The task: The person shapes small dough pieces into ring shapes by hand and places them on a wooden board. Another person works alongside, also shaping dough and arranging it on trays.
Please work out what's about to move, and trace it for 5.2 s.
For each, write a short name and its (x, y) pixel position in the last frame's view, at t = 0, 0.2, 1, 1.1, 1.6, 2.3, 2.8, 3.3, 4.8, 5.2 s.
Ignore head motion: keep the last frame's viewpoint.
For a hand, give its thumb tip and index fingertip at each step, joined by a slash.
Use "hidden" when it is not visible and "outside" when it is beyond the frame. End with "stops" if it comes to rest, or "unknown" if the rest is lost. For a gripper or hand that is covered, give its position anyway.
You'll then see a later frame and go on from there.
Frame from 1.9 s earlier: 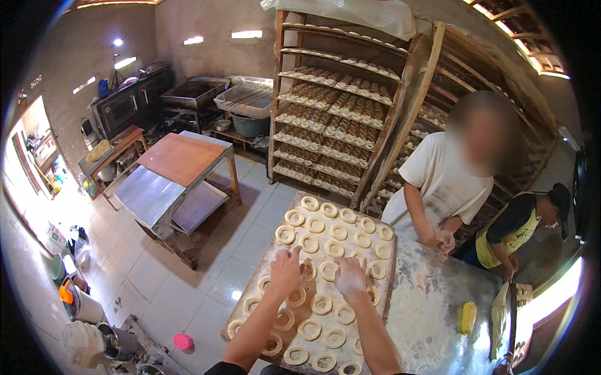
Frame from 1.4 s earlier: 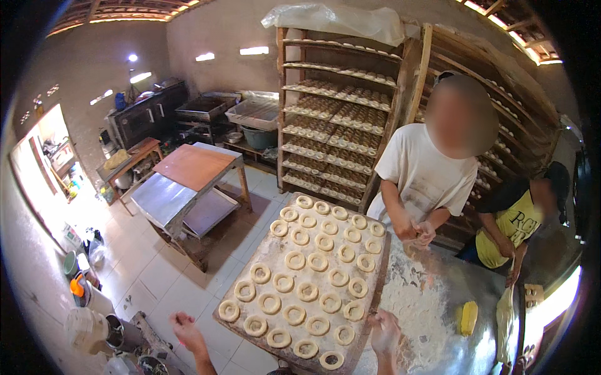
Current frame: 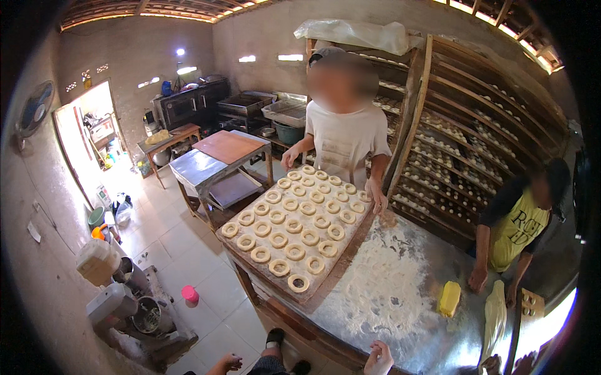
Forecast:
dough piece shaped into a ring: hidden hidden hidden hidden (273, 235) (273, 235) (273, 235) (273, 235) (273, 235) (290, 232)
round dough disc: hidden hidden (305, 287) (305, 287) (336, 295) (378, 286) hidden hidden hidden hidden
round dough disc: hidden hidden (285, 272) (285, 272) (319, 290) (355, 289) stops
round dough disc: hidden hidden hidden (317, 264) (317, 264) (312, 270) (360, 278) hidden hidden hidden
round dough disc: hidden hidden hidden hidden (329, 241) (329, 241) (328, 240) (358, 254) hidden hidden
round dough disc: hidden hidden hidden hidden (309, 232) (309, 232) (309, 232) (346, 249) hidden hidden
left hand: (241, 357)/(242, 360) (241, 363)/(241, 365) (267, 298)/(264, 294) (278, 285)/(273, 278) (319, 296)/(321, 288) (301, 267)/(308, 258) (331, 256)/(331, 245) (343, 253)/(348, 245) (310, 247)/(303, 242) (262, 252)/(258, 246)
right hand: (376, 351)/(376, 344) (376, 354)/(377, 347) (323, 314)/(323, 310) (314, 300)/(317, 294) (342, 295)/(349, 291) (312, 276)/(318, 270) (368, 269)/(373, 265) (359, 261)/(364, 256) (356, 258)/(356, 254) (287, 236)/(294, 228)

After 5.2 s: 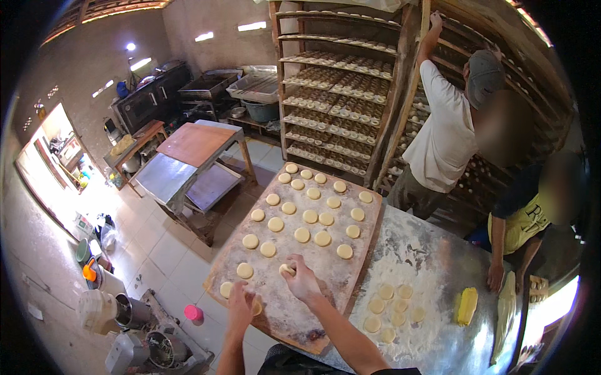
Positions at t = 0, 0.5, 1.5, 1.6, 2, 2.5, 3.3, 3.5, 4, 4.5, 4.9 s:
dough piece shaped into a ring: (286, 270) (402, 329) (425, 335) (420, 335) (383, 331) (343, 352) (326, 347) (322, 344) (310, 336) stops
dough piece shaped into a ring: (255, 306) (286, 316) (397, 355) (397, 355) (397, 355) (397, 355) (397, 355) (397, 355) (397, 355) (397, 355) (389, 355)
left hand: (258, 297)/(252, 290) (293, 320)/(280, 310) (419, 338)/(416, 331) (414, 341)/(412, 332) (373, 326)/(377, 322) (331, 336)/(329, 328) (321, 327)/(323, 323) (323, 326)/(324, 321) (318, 309)/(313, 291) (307, 333)/(310, 309) (376, 353)/(375, 342)
right hand: (284, 272)/(290, 259) (395, 330)/(400, 323) (419, 338)/(427, 327) (413, 340)/(422, 327) (374, 335)/(381, 310) (329, 341)/(338, 318) (344, 349)/(340, 320) (321, 341)/(326, 319) (332, 324)/(355, 313) (347, 344)/(361, 335) (387, 354)/(396, 351)

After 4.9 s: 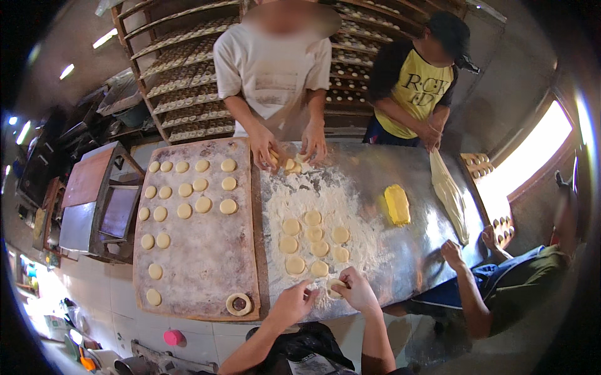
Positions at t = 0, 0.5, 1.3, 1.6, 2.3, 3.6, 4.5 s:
dough piece shaped into a ring: (335, 288) (313, 279) (275, 293) (262, 290) (251, 275) (237, 274) (237, 274)
dough piece shaped into a ring: (319, 269) (319, 269) (319, 269) (319, 269) (319, 269) (299, 268) (267, 252)
left hand: (316, 292)/(310, 282) (316, 286)/(309, 276) (263, 282)/(261, 275) (245, 277)/(244, 274) (238, 266)/(235, 251) (295, 275)/(291, 268) (270, 257)/(265, 251)
right hand: (333, 288)/(340, 280) (315, 269)/(323, 249) (266, 283)/(263, 259) (256, 291)/(252, 262) (261, 269)/(252, 245) (300, 276)/(306, 258) (277, 257)/(269, 239)

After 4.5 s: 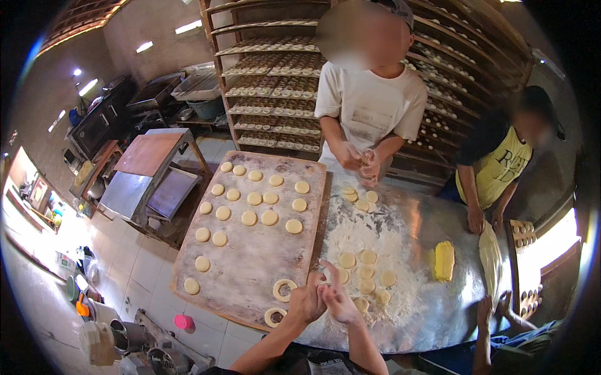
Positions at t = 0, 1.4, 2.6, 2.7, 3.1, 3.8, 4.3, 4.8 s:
dough piece shaped into a ring: (324, 278) (295, 263) stops
dough piece shaped into a ring: (361, 305) (361, 305) (345, 286) (344, 284) (347, 297) (281, 286) (266, 299) (251, 310)
left hand: (324, 284)/(320, 276) (294, 242)/(286, 234) (346, 297)/(342, 287) (343, 293)/(341, 279) (334, 295)/(333, 280) (274, 290)/(276, 289) (252, 289)/(250, 283) (243, 281)/(233, 269)
right hand: (332, 285)/(327, 267) (305, 249)/(331, 232) (347, 285)/(363, 263) (346, 281)/(363, 258) (357, 286)/(352, 268) (291, 303)/(286, 280) (254, 301)/(264, 275) (262, 287)/(284, 267)

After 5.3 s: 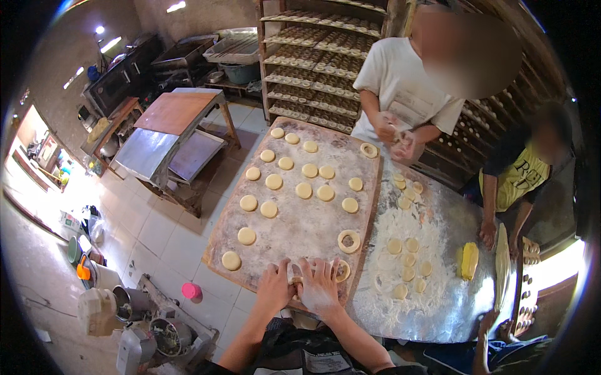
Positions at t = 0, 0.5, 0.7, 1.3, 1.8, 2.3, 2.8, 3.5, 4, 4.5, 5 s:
dough piece shaped into a ring: (400, 291) (400, 291) (396, 291) (390, 289) (359, 288) (346, 281) (333, 270) (310, 264) stops
dough piece shaped into a ring: hidden hidden hidden hidden (419, 285) (419, 285) (419, 285) (419, 285) (412, 282) stops
left hand: (293, 287)/(286, 261) (327, 275)/(325, 257) (378, 293)/(375, 281) (387, 294)/(390, 279) (354, 281)/(352, 267) (334, 268)/(334, 265) (322, 254)/(324, 253) (304, 243)/(296, 224) (303, 264)/(302, 237) (392, 278)/(390, 265) (400, 283)/(401, 273)
right hand: (301, 284)/(307, 259) (403, 296)/(410, 292) (392, 293)/(399, 288) (383, 281)/(400, 262) (382, 275)/(371, 261) (353, 270)/(346, 246) (325, 263)/(338, 237) (327, 248)/(351, 227) (349, 268)/(364, 251) (396, 278)/(405, 272) (403, 270)/(418, 253)

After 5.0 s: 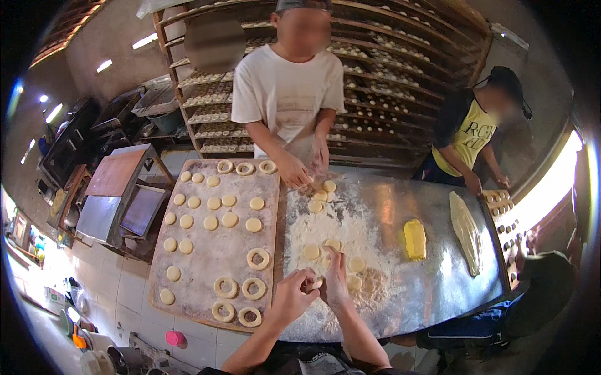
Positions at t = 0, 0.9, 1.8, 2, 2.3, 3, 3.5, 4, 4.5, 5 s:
dough piece shaped into a ring: (316, 283) (256, 286) (232, 257) stops
dough piece shaped into a ring: (354, 282) (354, 282) (354, 282) (354, 282) (354, 282) (356, 282) (347, 284) (320, 289) (281, 290) (240, 308)
left hand: (316, 288)/(313, 278) (255, 276)/(253, 269) (236, 252)/(236, 248) (236, 239)/(230, 230) (232, 255)/(221, 234) (301, 277)/(302, 266) (343, 291)/(340, 284) (311, 290)/(309, 270) (285, 294)/(284, 291) (232, 294)/(231, 288)
right hand: (322, 274)/(330, 254) (276, 266)/(260, 250) (242, 252)/(245, 239) (242, 236)/(263, 220) (245, 257)/(255, 228) (357, 284)/(363, 277) (348, 290)/(356, 275) (330, 289)/(322, 273) (299, 292)/(283, 273) (239, 300)/(234, 276)

